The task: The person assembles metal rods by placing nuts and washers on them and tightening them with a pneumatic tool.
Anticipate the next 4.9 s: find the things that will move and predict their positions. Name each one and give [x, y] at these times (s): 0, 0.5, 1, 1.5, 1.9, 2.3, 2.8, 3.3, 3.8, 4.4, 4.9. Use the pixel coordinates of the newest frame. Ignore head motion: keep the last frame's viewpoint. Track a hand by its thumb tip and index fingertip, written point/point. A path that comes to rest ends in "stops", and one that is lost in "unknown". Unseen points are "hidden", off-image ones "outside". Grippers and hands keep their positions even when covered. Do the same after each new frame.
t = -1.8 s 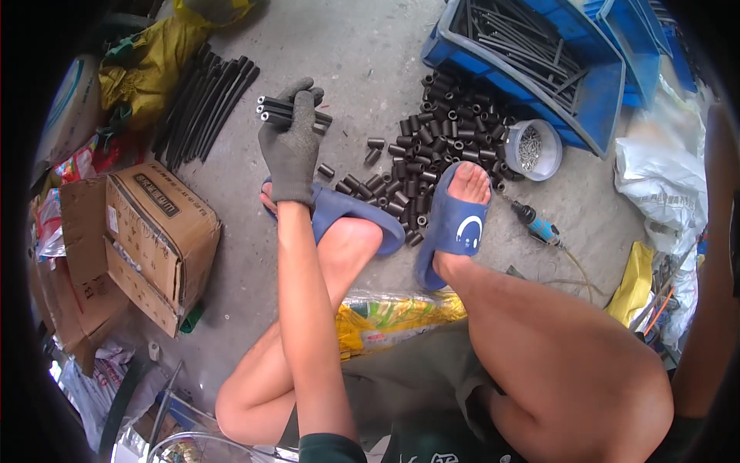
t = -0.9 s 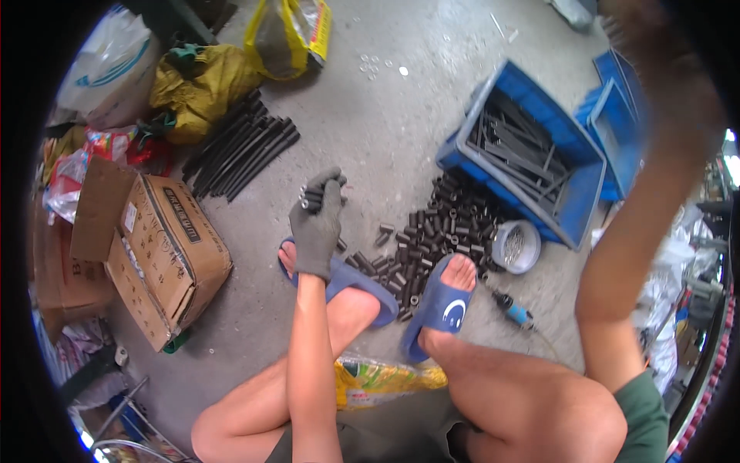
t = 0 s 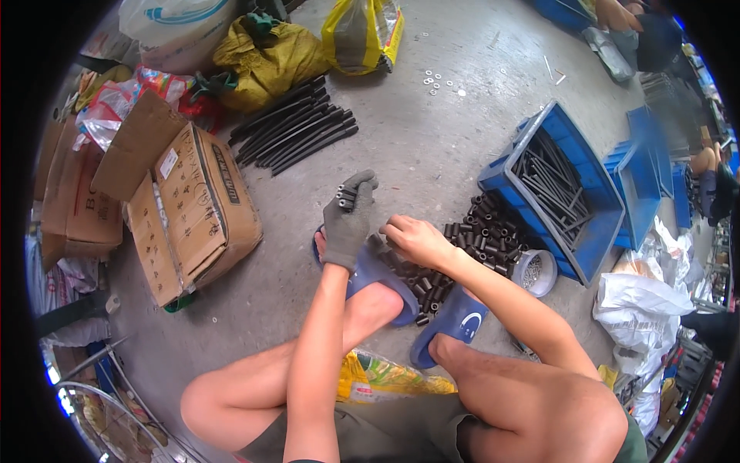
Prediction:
bundle of black metal rods: [347, 198] [347, 202] [363, 197] [393, 199] [394, 197] [401, 203] [394, 203] [360, 182] [430, 218] [410, 218] [412, 216]
handful of short black sleeves: hidden [382, 234] [401, 209] [429, 189] [434, 188] [428, 191] [412, 193] [358, 170] hidden hidden hidden
short black sleeve: hidden hidden hidden hidden hidden hidden hidden [419, 231] [445, 215] hidden hidden
left hand: [367, 185]/[369, 175] [366, 186]/[367, 175] [384, 190]/[385, 178] [405, 199]/[408, 180] [402, 200]/[409, 183] [403, 204]/[412, 188] [398, 201]/[407, 184] [384, 186]/[385, 176] [444, 222]/[448, 205] [430, 223]/[430, 212] [440, 218]/[429, 183]
right hand: [397, 242]/[390, 232] [394, 244]/[382, 233] [403, 217]/[404, 204] [421, 199]/[420, 178] [427, 195]/[421, 178] [426, 199]/[421, 184] [416, 202]/[416, 183] [418, 233]/[423, 220] [457, 224]/[450, 204] [429, 225]/[430, 201] [488, 229]/[495, 205]

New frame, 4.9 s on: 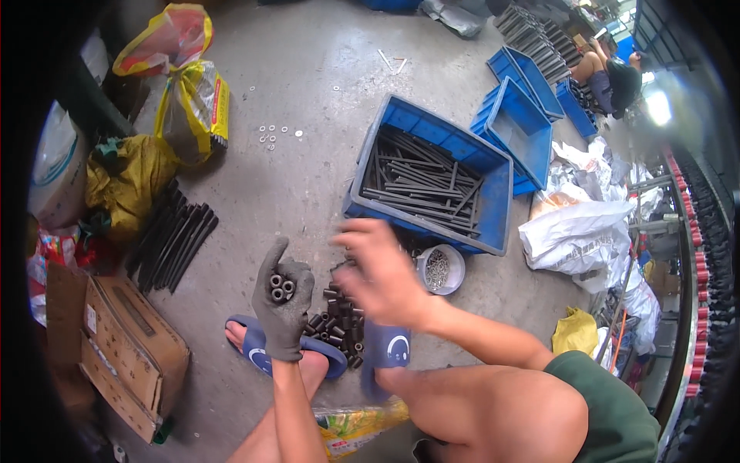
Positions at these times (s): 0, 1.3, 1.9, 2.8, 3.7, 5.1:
bundle of black metal rods: [281, 288] [323, 275] [321, 278] [309, 276] [307, 272] [314, 281]
blue and silver pneumatic tool: [457, 330] [457, 330] [457, 330] [457, 330] hidden [440, 193]
left hand: [306, 278]/[283, 249] [342, 266]/[327, 254] [344, 268]/[329, 253] [332, 269]/[314, 252] [330, 265]/[315, 254] [331, 262]/[319, 268]
right hand: [349, 271]/[343, 246] [350, 267]/[347, 259] [323, 279]/[315, 270] [319, 285]/[307, 273] [300, 288]/[307, 262] [401, 194]/[400, 150]

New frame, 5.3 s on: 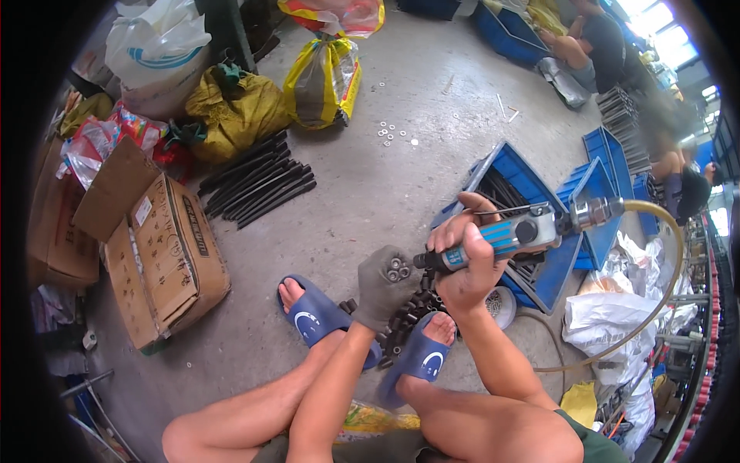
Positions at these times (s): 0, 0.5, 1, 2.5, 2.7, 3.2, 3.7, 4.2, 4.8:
bundle of black metal rods: [398, 270] [416, 262] [411, 259] [402, 257] [404, 258] [404, 258] [379, 289] [388, 233] [242, 181]
blue and silver pneumatic tool: [503, 240] [485, 258] [480, 233] [510, 251] [486, 254] [481, 247] [572, 331] [510, 366] [510, 347]
left hand: [418, 271]/[405, 264] [431, 265]/[420, 256] [428, 258]/[421, 247] [422, 260]/[405, 254] [427, 262]/[411, 253] [427, 261]/[418, 252] [408, 276]/[395, 272] [385, 245]/[370, 246] [247, 195]/[227, 170]
right hand: [468, 234]/[465, 193] [436, 241]/[444, 220] [429, 227]/[435, 206] [442, 247]/[444, 204] [428, 251]/[433, 223] [422, 245]/[430, 225] [572, 320]/[574, 307] [507, 355]/[505, 358] [492, 342]/[510, 332]

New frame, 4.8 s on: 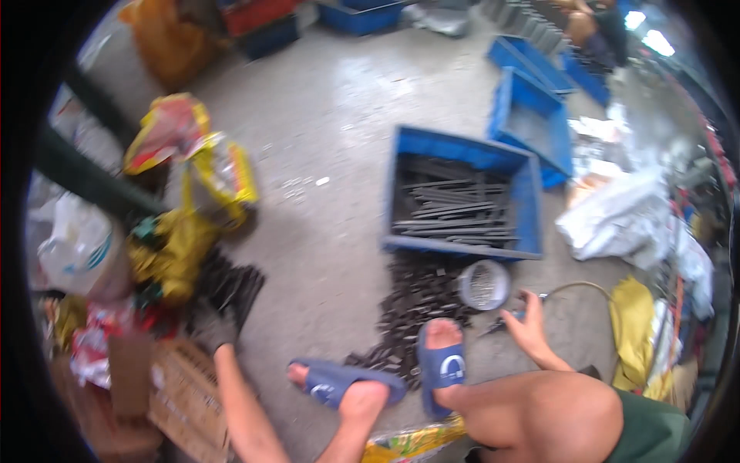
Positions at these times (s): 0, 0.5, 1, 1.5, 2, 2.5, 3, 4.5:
bundle of black metal rods: hidden hidden [460, 209] [328, 307] [259, 334] [284, 319] [310, 322] [313, 317]
left hand: [226, 307]/[198, 297] [235, 307]/[210, 301] [312, 301]/[295, 286] [356, 286]/[382, 282] [275, 327]/[265, 307] [302, 311]/[302, 301] [319, 313]/[314, 303] [322, 313]/[318, 302]
right hand: [502, 316]/[516, 295] [460, 214]/[456, 205] [468, 218]/[461, 203] [405, 253]/[404, 225] [357, 353]/[350, 345] [362, 355]/[354, 350] [368, 347]/[351, 339] [398, 347]/[393, 344]

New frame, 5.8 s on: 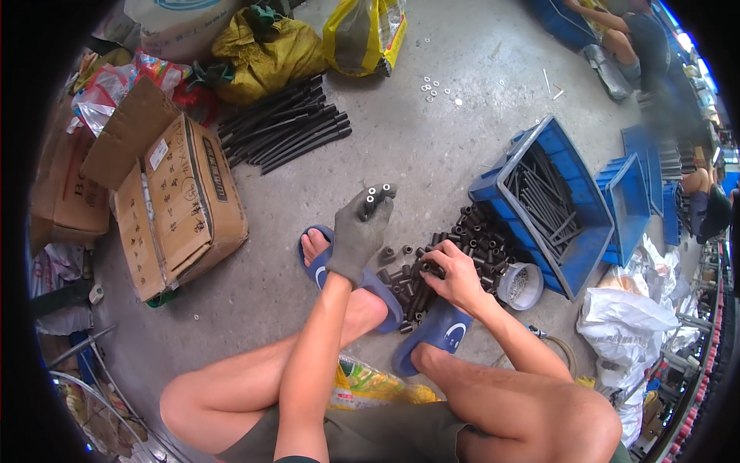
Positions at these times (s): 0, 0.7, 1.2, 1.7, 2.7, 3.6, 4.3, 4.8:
bundle of black metal rods: [375, 199] [376, 199] [396, 221] [408, 224] [391, 205] [396, 209] [399, 230] hidden
handful of short black sleeves: [432, 267] [404, 250] [430, 210] [451, 213] [402, 195] [412, 199] hidden hidden
short black sleeve: hidden hidden hidden hidden hidden [424, 250] [418, 225] hidden
left hand: [388, 202]/[389, 190] [390, 201]/[390, 189] [407, 221]/[407, 204] [414, 226]/[420, 208] [400, 218]/[401, 202] [402, 219]/[402, 200] [407, 235]/[416, 217] [372, 234]/[367, 218]
right hand: [425, 274]/[425, 259] [405, 253]/[404, 243] [429, 217]/[425, 196] [450, 221]/[447, 203] [395, 266]/[399, 248] [418, 264]/[419, 242] [418, 238]/[416, 221] [363, 253]/[370, 196]

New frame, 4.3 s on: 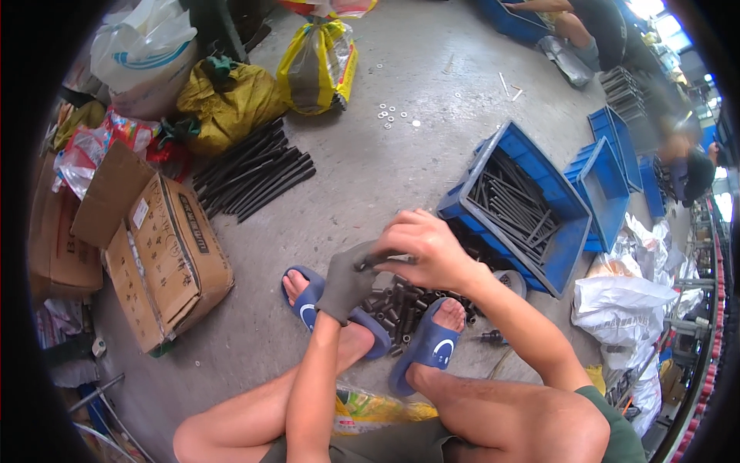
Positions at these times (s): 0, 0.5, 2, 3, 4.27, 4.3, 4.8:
bundle of black metal rods: [371, 260] hidden [365, 266] [391, 258] stops
left hand: [380, 264]/[385, 245] [348, 267]/[341, 252] [389, 251]/[381, 253] [414, 251]/[406, 232] [408, 253]/[396, 228] [407, 253]/[395, 229] [411, 252]/[401, 233]
right hand: [386, 268]/[380, 254] [336, 289]/[334, 235] [504, 294]/[507, 291] [396, 248]/[398, 242] [395, 266]/[395, 253] [395, 267]/[395, 254] [394, 273]/[389, 261]

